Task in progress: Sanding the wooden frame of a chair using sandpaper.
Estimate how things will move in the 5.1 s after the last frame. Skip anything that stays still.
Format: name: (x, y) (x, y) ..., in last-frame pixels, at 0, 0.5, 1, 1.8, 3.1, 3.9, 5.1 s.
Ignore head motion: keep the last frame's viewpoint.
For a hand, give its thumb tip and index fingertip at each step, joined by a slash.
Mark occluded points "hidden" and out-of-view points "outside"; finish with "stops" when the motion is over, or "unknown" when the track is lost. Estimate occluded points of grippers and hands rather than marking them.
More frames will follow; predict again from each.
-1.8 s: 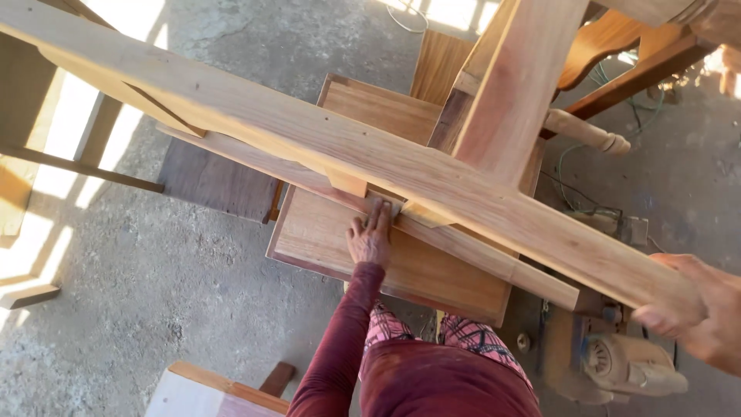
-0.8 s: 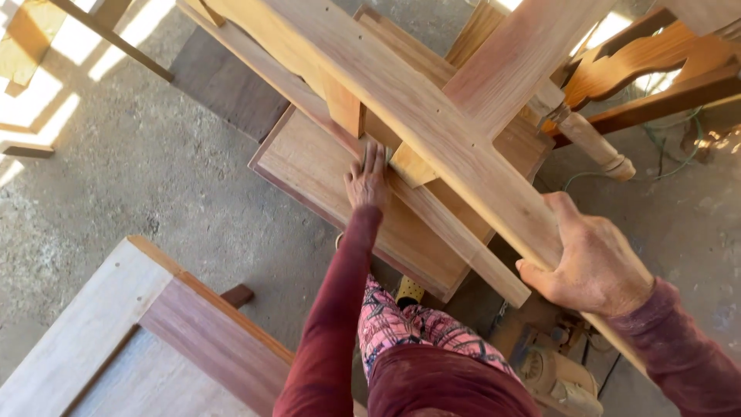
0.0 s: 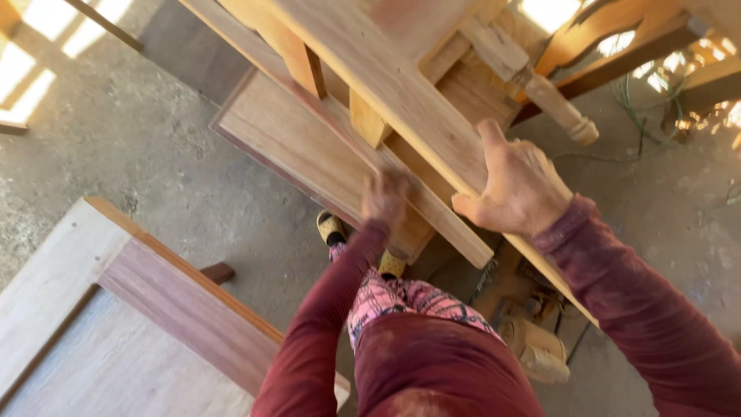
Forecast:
small folded piece of sandpaper: (402, 182) (392, 163) (433, 197) (389, 153) (396, 162) stops
left hand: (400, 201)/(410, 169) (397, 186)/(403, 166) (428, 200)/(425, 189) (400, 167)/(398, 156) (393, 171)/(394, 150) (401, 181)/(403, 155) (398, 185)/(404, 159)
right hand: (463, 198)/(487, 140) (471, 204)/(492, 139) (470, 207)/(490, 137) (473, 211)/(491, 142) (473, 210)/(494, 141) (480, 212)/(499, 141) (491, 211)/(511, 141)

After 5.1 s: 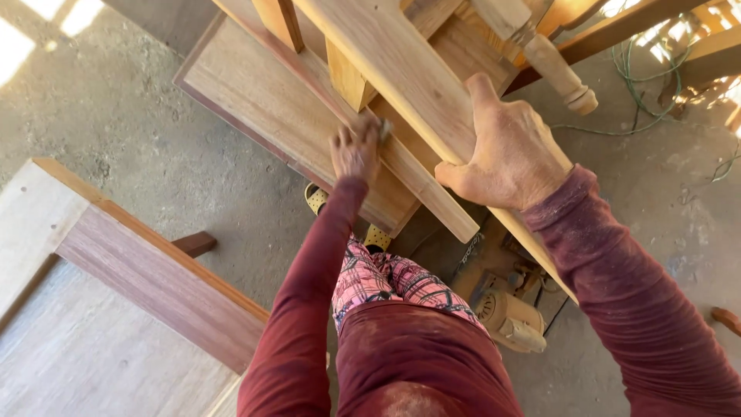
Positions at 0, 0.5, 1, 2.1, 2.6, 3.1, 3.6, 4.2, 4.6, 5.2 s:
small folded piece of sandpaper: (380, 127) (385, 125) (378, 142) (360, 138) (461, 114) hidden hidden hidden (346, 42) hidden
left hand: (376, 156)/(383, 128) (379, 155)/(387, 127) (382, 172)/(384, 143) (353, 166)/(355, 136) (396, 116)/(418, 87) (287, 4)/outside outside outside (329, 69)/(354, 29) (408, 3)/outside
right hand: (451, 167)/(476, 92) (451, 162)/(473, 87) (452, 162)/(471, 92) (449, 165)/(474, 93) (444, 173)/(470, 96) (420, 159)/(460, 91) (402, 120)/(444, 69) (379, 111)/(426, 73) (404, 137)/(449, 94) (432, 154)/(478, 120)

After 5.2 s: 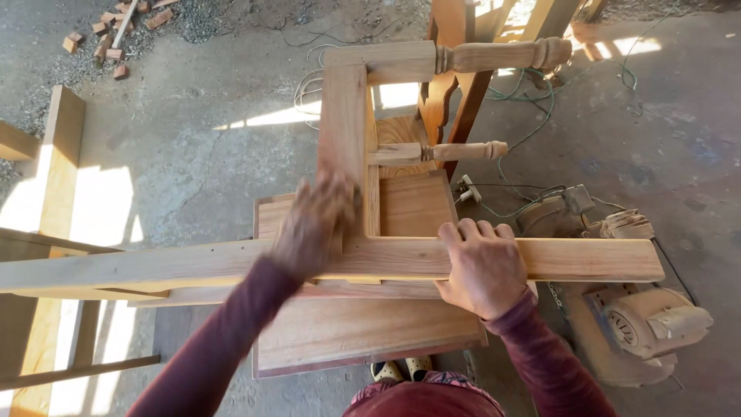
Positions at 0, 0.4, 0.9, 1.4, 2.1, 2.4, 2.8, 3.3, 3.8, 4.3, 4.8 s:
left hand: (349, 208)/(352, 185) (373, 105)/(379, 98) (368, 143)/(372, 152) (326, 250)/(356, 222) (269, 269)/(254, 237) (219, 263)/(230, 246) (263, 249)/(261, 226) (276, 255)/(288, 238) (333, 269)/(324, 233) outside outside
right hand: (441, 275)/(450, 232) (443, 274)/(450, 228) (437, 278)/(441, 230) (425, 277)/(430, 228) (406, 280)/(424, 225) (362, 282)/(397, 228) (392, 255)/(427, 229) (393, 233)/(428, 234) (365, 225)/(396, 231) (376, 229)/(389, 206) (254, 222)/(285, 222)

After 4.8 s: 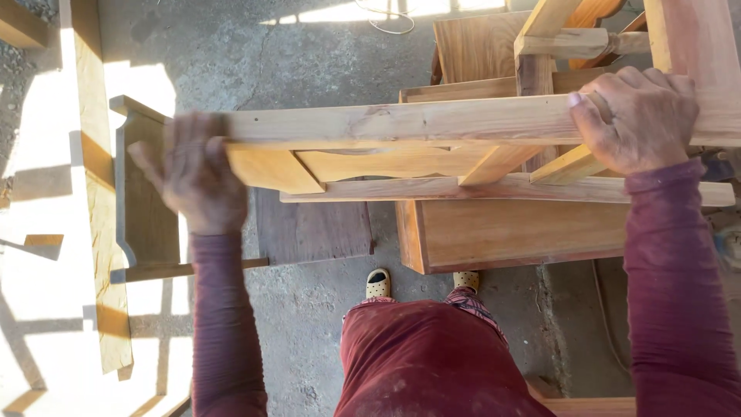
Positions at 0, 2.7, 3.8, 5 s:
left hand: (217, 140)/(226, 121) (382, 187)/(390, 175) (352, 176)/(375, 162) (352, 169)/(370, 155)
right hand: (581, 100)/(597, 104) (609, 42)/(641, 43) (652, 62)/(680, 68) (634, 112)/(655, 125)

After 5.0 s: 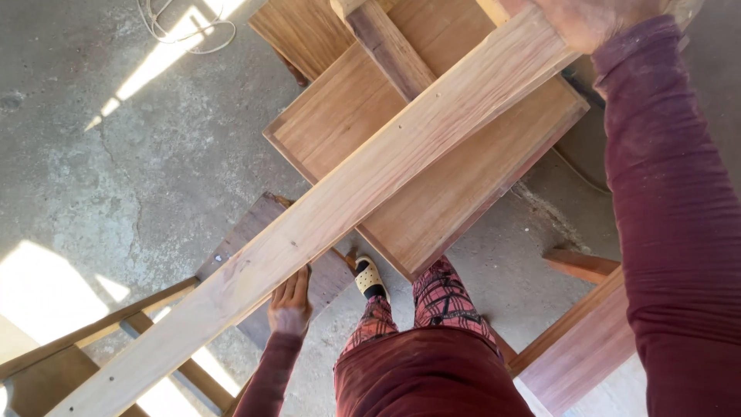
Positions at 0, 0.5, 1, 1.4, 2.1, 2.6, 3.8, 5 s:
small folded piece of sandpaper: hidden hidden (397, 205) (417, 155) (411, 166) (416, 157) hidden hidden
left hand: (303, 276)/(309, 254) (304, 265)/(325, 232) (383, 221)/(391, 197) (412, 170)/(417, 150) (413, 177)/(409, 160) (411, 177)/(412, 150) (459, 138)/(472, 122) (466, 129)/(477, 111)

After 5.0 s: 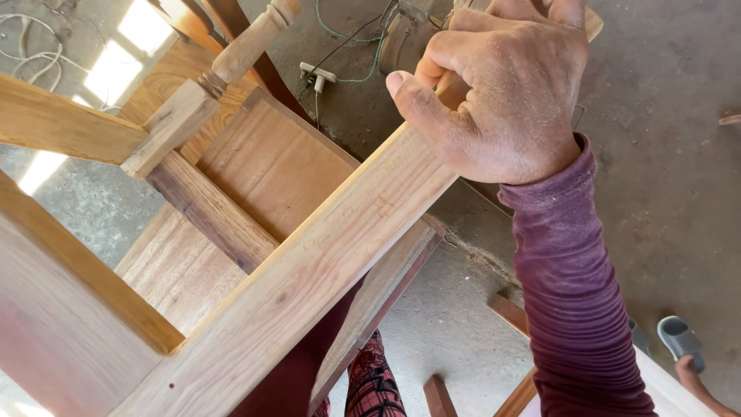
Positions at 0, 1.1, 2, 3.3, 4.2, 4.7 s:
right hand: (414, 89)/(441, 101) (400, 89)/(426, 107) (411, 75)/(429, 86) (420, 79)/(437, 91) (427, 80)/(438, 90) (439, 63)/(443, 71)

